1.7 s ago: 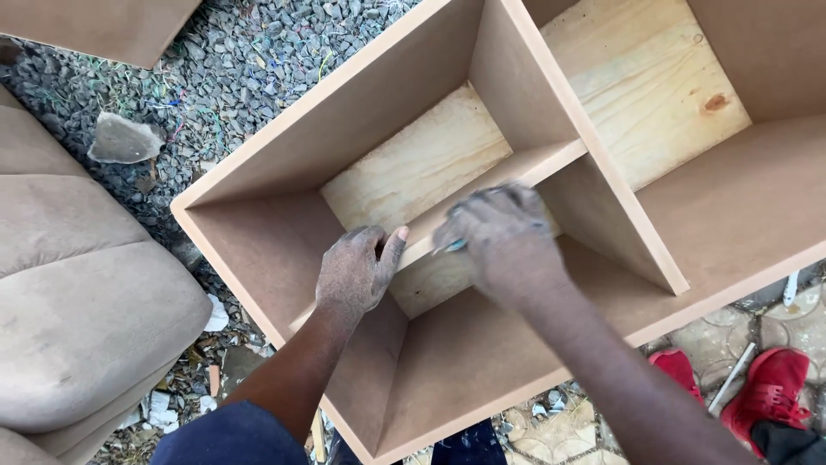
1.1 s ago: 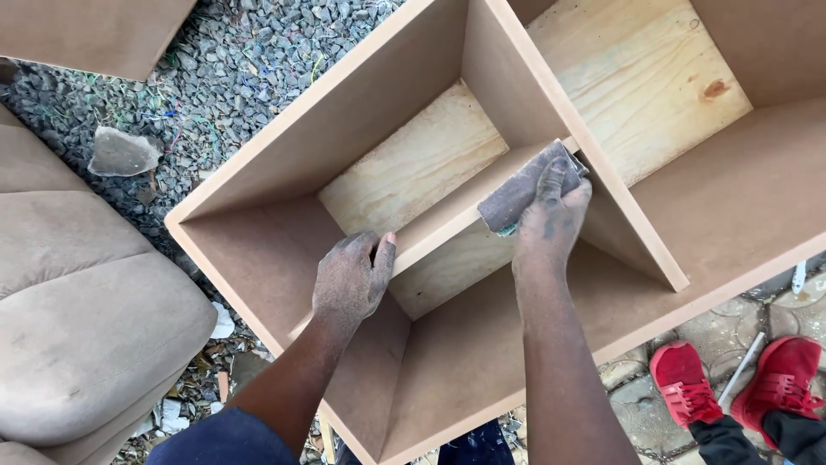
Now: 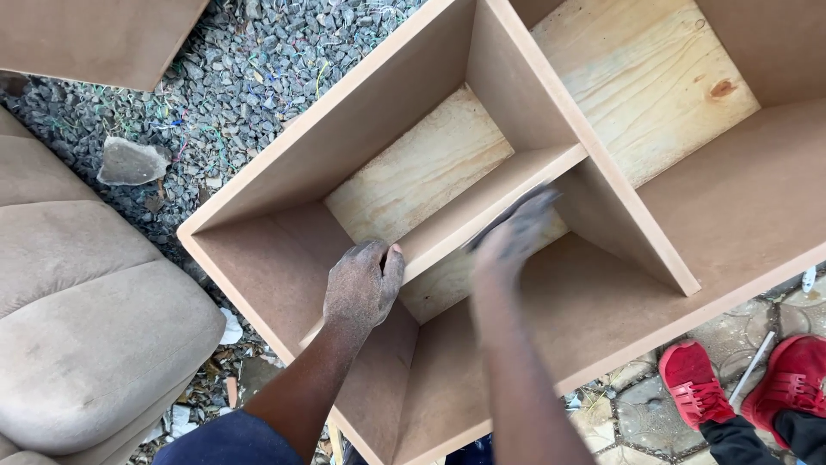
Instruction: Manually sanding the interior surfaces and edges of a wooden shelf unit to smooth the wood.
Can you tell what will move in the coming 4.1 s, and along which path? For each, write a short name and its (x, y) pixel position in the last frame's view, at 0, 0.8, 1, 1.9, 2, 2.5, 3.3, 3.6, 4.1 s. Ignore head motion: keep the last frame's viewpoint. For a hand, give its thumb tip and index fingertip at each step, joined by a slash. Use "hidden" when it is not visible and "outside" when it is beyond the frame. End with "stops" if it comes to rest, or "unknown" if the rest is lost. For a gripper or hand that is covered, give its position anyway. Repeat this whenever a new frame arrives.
folded gray-brown sandpaper: (508, 217) (474, 246) (511, 226) (311, 359) (312, 345) (310, 357) (363, 322) (379, 299) (376, 298)
left hand: (395, 245)/(387, 273) (390, 249)/(386, 276) (390, 248)/(387, 276) (299, 290)/(290, 307) (297, 277)/(292, 300) (276, 281)/(281, 288) (281, 281)/(286, 294) stops
right hand: (505, 213)/(528, 203) (491, 220)/(493, 230) (505, 194)/(523, 217) (310, 328)/(326, 335) (303, 345)/(323, 345) (305, 358)/(327, 352) (343, 307)/(370, 323) (366, 293)/(385, 305) (366, 323)/(354, 307)

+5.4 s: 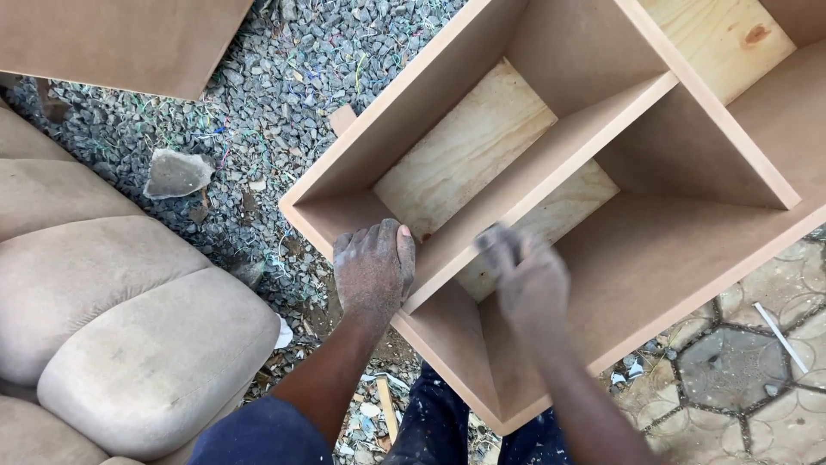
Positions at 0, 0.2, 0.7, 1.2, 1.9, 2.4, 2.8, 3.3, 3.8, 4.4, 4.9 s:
folded gray-brown sandpaper: (498, 248) (500, 238) (519, 217) (469, 261) (445, 288) (449, 276) (476, 245) (506, 227) (538, 211) (716, 87) (723, 85)
left hand: (403, 226)/(396, 242) (402, 225)/(395, 242) (402, 226)/(394, 242) (401, 230)/(392, 246) (403, 227)/(394, 244) (401, 229)/(393, 248) (400, 229)/(393, 252) (402, 227)/(394, 245) (511, 216)/(497, 213) (629, 139)/(579, 144) (620, 128)/(573, 150)
right hand: (478, 242)/(497, 246) (476, 227)/(500, 242) (501, 207)/(523, 229) (445, 254)/(464, 271) (441, 271)/(454, 277) (433, 261)/(448, 274) (489, 227)/(503, 228) (489, 204)/(512, 203) (562, 175)/(551, 176) (694, 68)/(722, 91) (715, 66)/(736, 77)

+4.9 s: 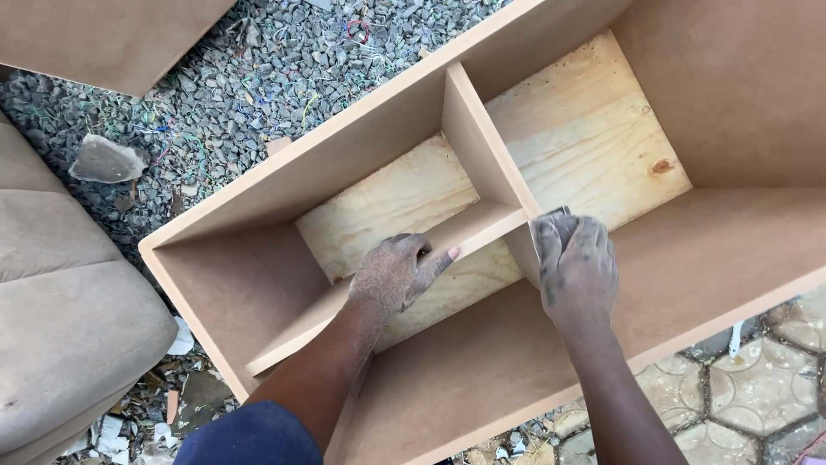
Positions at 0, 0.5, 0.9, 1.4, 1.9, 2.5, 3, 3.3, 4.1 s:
folded gray-brown sandpaper: (552, 235) (524, 191) (540, 211) (547, 208) (538, 159) (487, 108) (488, 75) (555, 209) (508, 154)
left hand: (456, 252)/(430, 255) (458, 267)/(435, 256) (501, 252)/(492, 226) (506, 235)/(502, 214) (504, 228)/(503, 217) (498, 232)/(494, 227) (497, 231)/(493, 225) (503, 235)/(494, 228) (501, 228)/(492, 225)
right hand: (543, 218)/(568, 229) (507, 182)/(535, 175) (520, 196)/(548, 206) (531, 194)/(553, 196) (515, 130)/(528, 152) (464, 104)/(498, 92) (476, 73)/(499, 83) (546, 195)/(528, 187) (484, 145)/(506, 126)

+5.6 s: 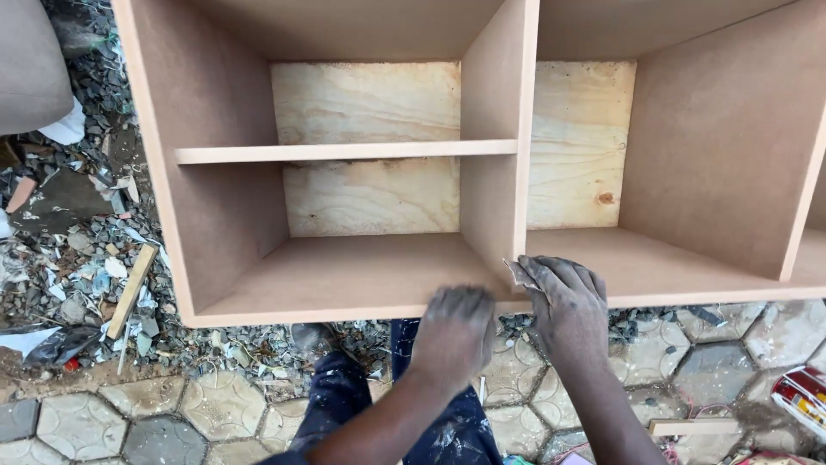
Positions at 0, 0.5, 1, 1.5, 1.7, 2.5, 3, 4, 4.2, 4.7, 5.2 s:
folded gray-brown sandpaper: (527, 275) (330, 324) (402, 325) (233, 323) (196, 313) (212, 271) (210, 270) (215, 262) (215, 264) (219, 275) (190, 274)
left hand: (484, 313)/(491, 283) (284, 363)/(288, 329) (198, 321)/(189, 304) (163, 296)/(188, 295) (135, 272)/(195, 290) (124, 263)/(164, 243) (146, 257)/(168, 241) (159, 249)/(184, 237) (158, 247)/(183, 234) (153, 246)/(179, 232) (171, 242)/(198, 238)
right hand: (526, 287)/(523, 263) (333, 353)/(312, 315) (349, 343)/(358, 306) (238, 322)/(242, 295) (183, 292)/(217, 274) (188, 260)/(233, 233) (190, 260)/(233, 235) (194, 252)/(237, 227) (202, 247)/(241, 224) (227, 246)/(261, 236) (217, 258)/(239, 258)

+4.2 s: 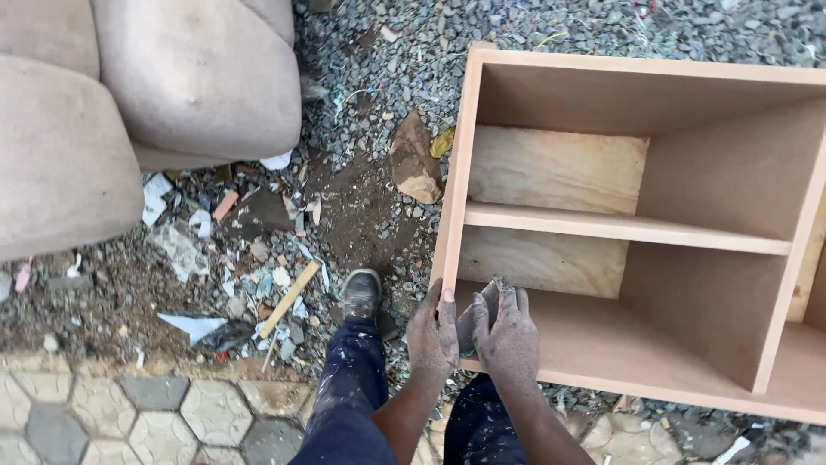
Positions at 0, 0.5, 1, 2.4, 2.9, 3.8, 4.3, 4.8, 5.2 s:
folded gray-brown sandpaper: (480, 314) (474, 323) (456, 319) (450, 312) (457, 311) (438, 248) (445, 285) (429, 336) (428, 337)
left hand: (447, 294)/(441, 280) (442, 292)/(439, 278) (443, 288)/(443, 283) (468, 309)/(472, 268) (479, 280)/(471, 259) (477, 292)/(467, 260) (483, 289)/(463, 259) (479, 293)/(460, 261) (485, 288)/(464, 258)
right hand: (478, 299)/(500, 281) (491, 299)/(510, 293) (489, 310)/(497, 311) (480, 301)/(493, 299) (451, 306)/(478, 296) (440, 278)/(429, 276) (455, 328)/(438, 317) (440, 340)/(427, 316) (438, 348)/(425, 354)

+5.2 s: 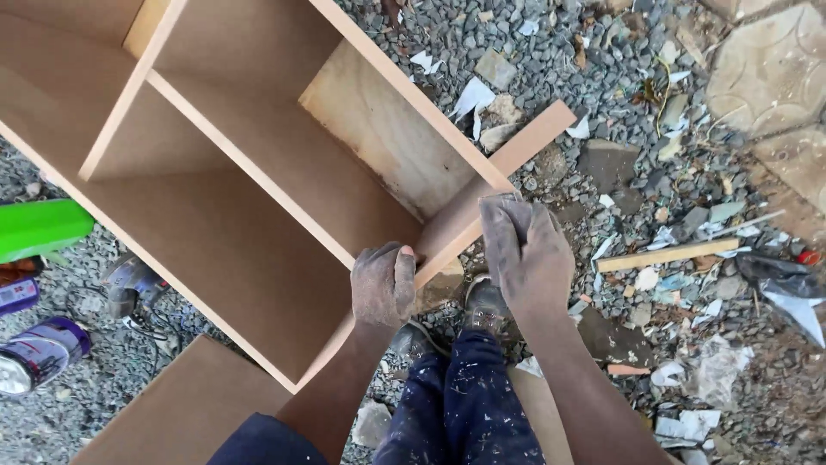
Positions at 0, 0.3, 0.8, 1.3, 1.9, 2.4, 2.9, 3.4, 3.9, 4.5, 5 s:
folded gray-brown sandpaper: (508, 226) (485, 220) (504, 229) (425, 298) (329, 371) (352, 338) (373, 329) (458, 260) (349, 272) (374, 242) (359, 245)
left hand: (407, 247)/(409, 279) (397, 250)/(404, 273) (355, 312)/(360, 292) (351, 397)/(315, 363) (269, 408)/(270, 392) (282, 398)/(288, 388) (278, 426)/(265, 412) (299, 406)/(299, 388) (353, 320)/(360, 326) (346, 265)/(353, 273) (365, 297)/(365, 296)
right hand: (505, 215)/(532, 202) (475, 240)/(465, 221) (492, 267)/(488, 259) (431, 322)/(420, 319) (333, 389)/(313, 378) (352, 375)/(340, 352) (379, 364)/(350, 334) (460, 293)/(431, 257) (324, 259)/(348, 236) (359, 226)/(375, 217) (352, 238)/(361, 211)

